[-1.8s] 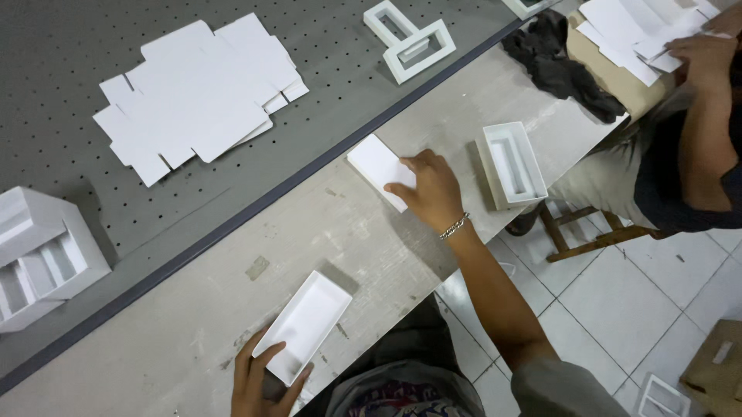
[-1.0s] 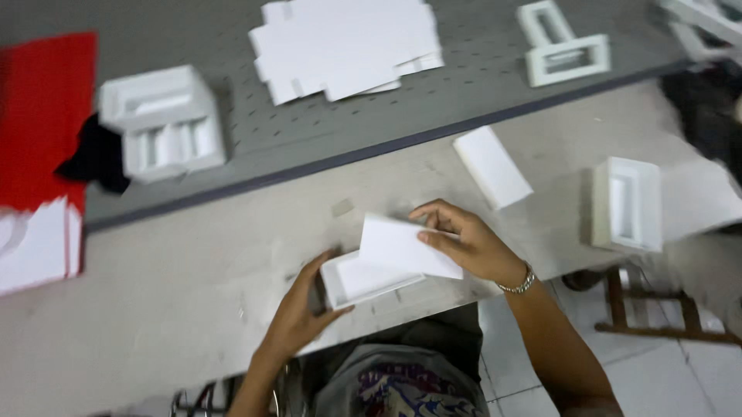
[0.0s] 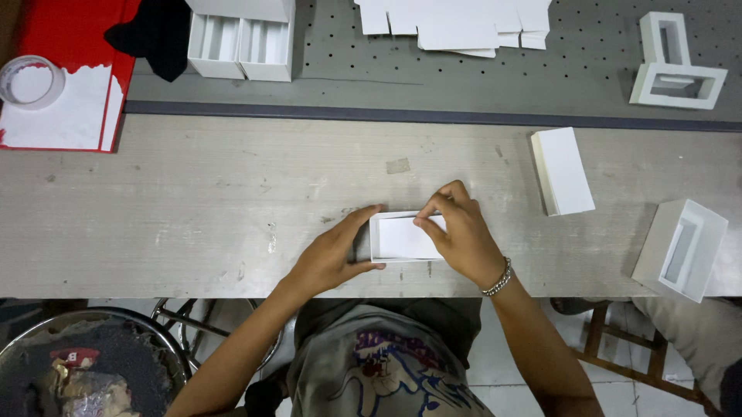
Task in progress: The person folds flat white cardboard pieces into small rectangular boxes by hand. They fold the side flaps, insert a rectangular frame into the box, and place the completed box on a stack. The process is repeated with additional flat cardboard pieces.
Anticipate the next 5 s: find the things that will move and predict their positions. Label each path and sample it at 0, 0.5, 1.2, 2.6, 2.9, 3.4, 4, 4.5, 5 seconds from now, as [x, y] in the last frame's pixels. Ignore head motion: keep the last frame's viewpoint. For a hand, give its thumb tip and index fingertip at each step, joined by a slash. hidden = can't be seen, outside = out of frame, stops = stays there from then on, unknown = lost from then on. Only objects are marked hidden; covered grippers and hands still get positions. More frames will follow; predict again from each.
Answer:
open white cardboard box: [413, 236] [411, 236] [418, 232] [418, 236] [415, 238] [416, 236] [443, 235] [434, 233] [434, 233]
white rectangular liner card: [414, 237] [409, 238] [422, 236] [429, 238] [427, 238] [434, 237] [475, 241] [456, 244] [456, 244]
white rectangular foam frame: [679, 86] [679, 86] [679, 86] [679, 86] [679, 86] [666, 97] [520, 177] [442, 230] [456, 213]
left hand: [379, 269]/[381, 209] [379, 270]/[379, 209] [394, 274]/[387, 196] [415, 273]/[417, 252] [399, 273]/[392, 248] [402, 261]/[403, 242] [422, 269]/[426, 212] [409, 263]/[402, 195] [418, 248]/[418, 229]
right hand: [420, 221]/[422, 217] [409, 225]/[415, 221] [464, 244]/[461, 231] [455, 221]/[459, 214] [615, 106]/[627, 106] [623, 105]/[649, 101] [557, 199]/[569, 169] [471, 264]/[493, 192] [509, 216]/[489, 189]

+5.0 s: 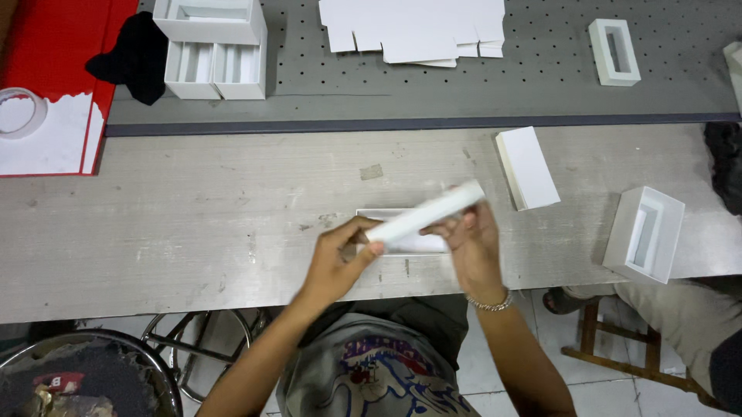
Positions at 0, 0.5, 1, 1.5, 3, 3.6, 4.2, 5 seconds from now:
open white cardboard box: [401, 235] [399, 236] [400, 240] [400, 240] [410, 244] [413, 240] [401, 233] [193, 56]
white rectangular liner card: [413, 242] [395, 239] hidden hidden hidden hidden hidden hidden
white rectangular foam frame: [424, 213] [424, 195] [411, 239] [401, 239] [410, 244] [413, 240] [401, 234] [194, 55]
left hand: [388, 248]/[388, 230] [388, 274]/[379, 224] [376, 275]/[359, 202] [374, 274]/[361, 203] [369, 241]/[375, 231] [389, 257]/[396, 234] [381, 273]/[401, 243] [207, 85]/[226, 75]
right hand: [472, 212]/[456, 190] [416, 241]/[456, 186] [429, 268]/[418, 223] [417, 264]/[403, 224] [437, 264]/[434, 243] [428, 262]/[428, 242] [411, 266]/[405, 243] [401, 229]/[415, 192]

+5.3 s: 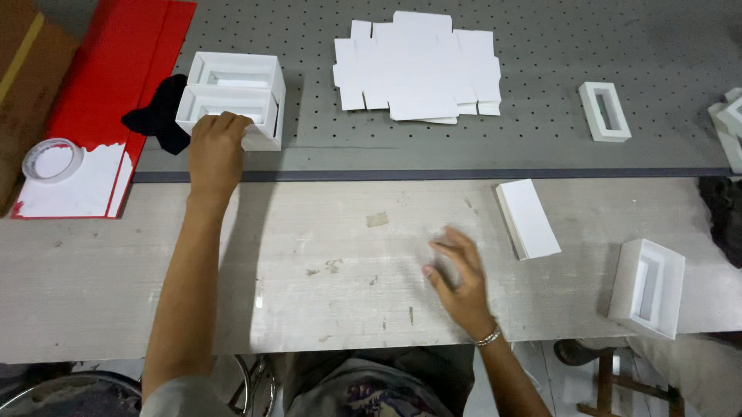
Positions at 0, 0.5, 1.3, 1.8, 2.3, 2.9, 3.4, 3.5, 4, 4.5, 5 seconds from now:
flat white die-cut cardboard sheet: [417, 66] [417, 66] [421, 72] [482, 55] [384, 263] [381, 269] [376, 259] [377, 259] [377, 268] [386, 255] [390, 256]
left hand: [238, 132]/[246, 125] [306, 195]/[302, 163] [340, 249]/[329, 221] [401, 239]/[388, 191] [324, 313]/[352, 298] [339, 311]/[360, 298] [353, 281]/[366, 262] [364, 293]/[379, 270] [384, 337]/[374, 265] [362, 314]/[378, 292] [367, 312]/[379, 308]
right hand: [425, 265]/[430, 242] [451, 161]/[459, 138] [438, 105]/[432, 105] [478, 120]/[490, 120] [422, 398]/[425, 394] [435, 308]/[413, 293] [408, 278]/[413, 240] [406, 278]/[406, 245] [368, 305]/[373, 251] [422, 309]/[420, 310] [429, 311]/[415, 304]

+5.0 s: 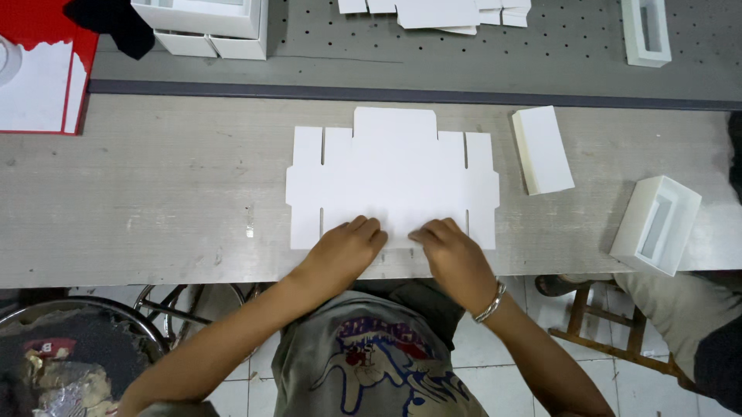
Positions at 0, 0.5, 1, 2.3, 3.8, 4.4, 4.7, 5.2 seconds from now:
flat white die-cut cardboard sheet: [393, 185] [390, 187] [385, 186] [385, 188] [381, 205] [376, 236] [360, 245] [375, 197]
left hand: [364, 245]/[376, 242] [368, 236]/[375, 200] [402, 310]/[388, 218] [373, 237]/[380, 215] [287, 188]/[307, 176] [404, 321]/[399, 256] [336, 316]/[370, 292] [338, 269]/[363, 218]
right hand: [429, 246]/[415, 238] [424, 233]/[421, 195] [382, 272]/[398, 218] [405, 234]/[395, 215] [409, 232]/[410, 198] [396, 300]/[405, 234] [417, 295]/[399, 264] [438, 276]/[419, 225]

